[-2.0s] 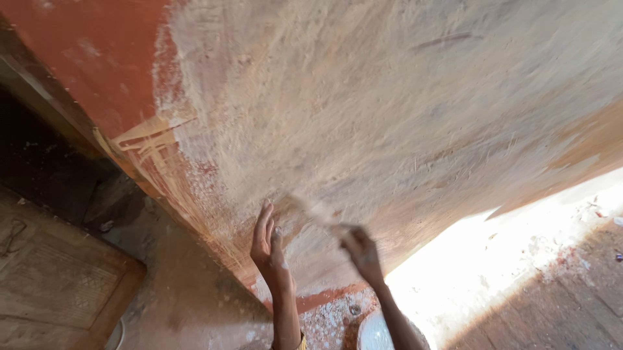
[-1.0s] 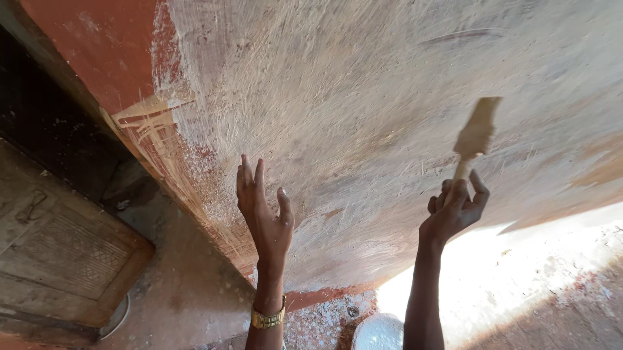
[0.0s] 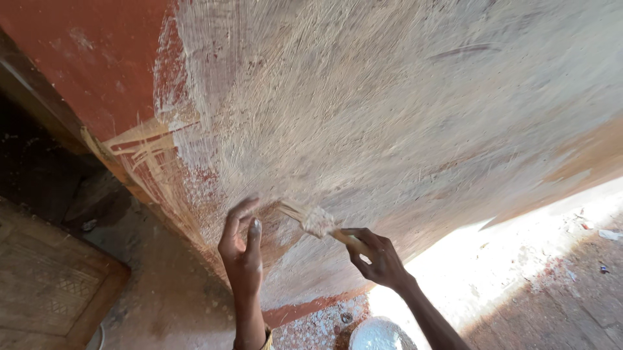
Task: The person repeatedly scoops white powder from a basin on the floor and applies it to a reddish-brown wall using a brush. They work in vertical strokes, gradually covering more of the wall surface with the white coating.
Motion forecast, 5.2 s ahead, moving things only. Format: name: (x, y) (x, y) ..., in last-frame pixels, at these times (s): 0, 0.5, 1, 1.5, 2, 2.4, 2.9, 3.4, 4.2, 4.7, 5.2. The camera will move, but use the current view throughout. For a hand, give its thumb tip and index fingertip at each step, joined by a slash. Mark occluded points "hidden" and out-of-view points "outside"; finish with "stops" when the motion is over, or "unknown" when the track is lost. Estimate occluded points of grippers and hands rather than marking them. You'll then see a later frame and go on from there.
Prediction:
straw whitewash brush: (318, 223) (359, 179) (523, 103) (427, 139) (334, 193) (417, 112) (489, 77) (327, 168) (449, 95) (395, 121) outside
left hand: (257, 219)/(257, 200) (269, 224)/(271, 205) (250, 226)/(254, 200) (259, 223)/(266, 193) (288, 219)/(262, 193) (278, 222)/(254, 195) (228, 218)/(208, 186) (221, 232)/(226, 209) (264, 188)/(263, 155) (296, 197)/(283, 165) (287, 315)/(290, 304)
right hand: (358, 236)/(353, 228) (377, 219)/(384, 207) (498, 153)/(505, 148) (446, 175)/(443, 169) (373, 213)/(371, 200) (432, 155)/(429, 156) (504, 129)/(504, 120) (374, 183)/(366, 178) (469, 130)/(472, 119) (432, 161)/(426, 146) (427, 339)/(418, 338)

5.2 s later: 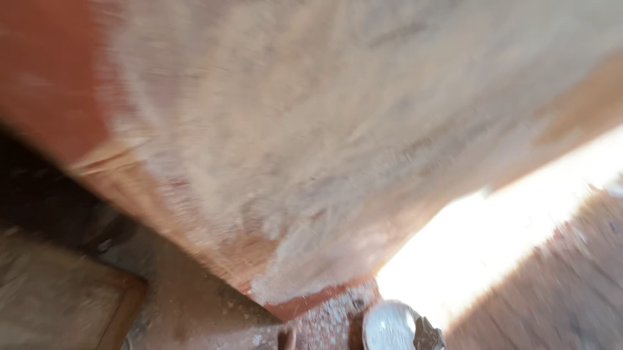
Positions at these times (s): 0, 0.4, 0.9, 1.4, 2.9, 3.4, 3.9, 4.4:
straw whitewash brush: (426, 336) outside outside outside outside (434, 348) (376, 245) (170, 3)
left hand: (292, 306)/(294, 295) outside outside outside/(374, 332) outside outside (247, 338)/(259, 324) (44, 141)/outside
right hand: (427, 313)/(419, 313) outside outside outside outside outside (405, 274)/(397, 278) (236, 72)/(233, 45)

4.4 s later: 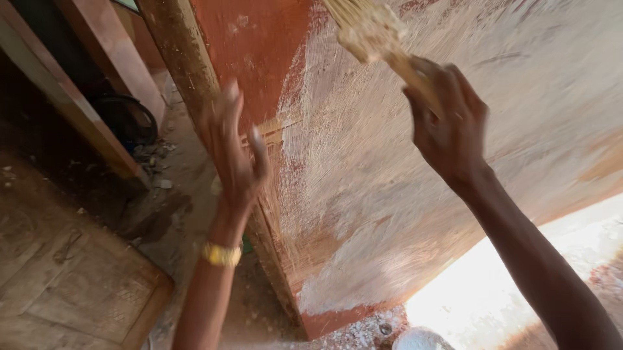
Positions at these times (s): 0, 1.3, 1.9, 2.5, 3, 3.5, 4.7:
straw whitewash brush: (373, 34) (343, 94) (348, 116) (353, 139) (374, 84) hidden (382, 125)
left hand: (254, 123)/(238, 90) (250, 67)/(237, 26) (237, 64)/(229, 25) (232, 64)/(226, 22) (254, 43)/(256, 1) (239, 47)/(242, 7) (336, 71)/(351, 35)
right hand: (407, 86)/(411, 66) (389, 136)/(375, 112) outside (388, 147)/(370, 135) (410, 109)/(390, 93) outside (423, 132)/(406, 122)

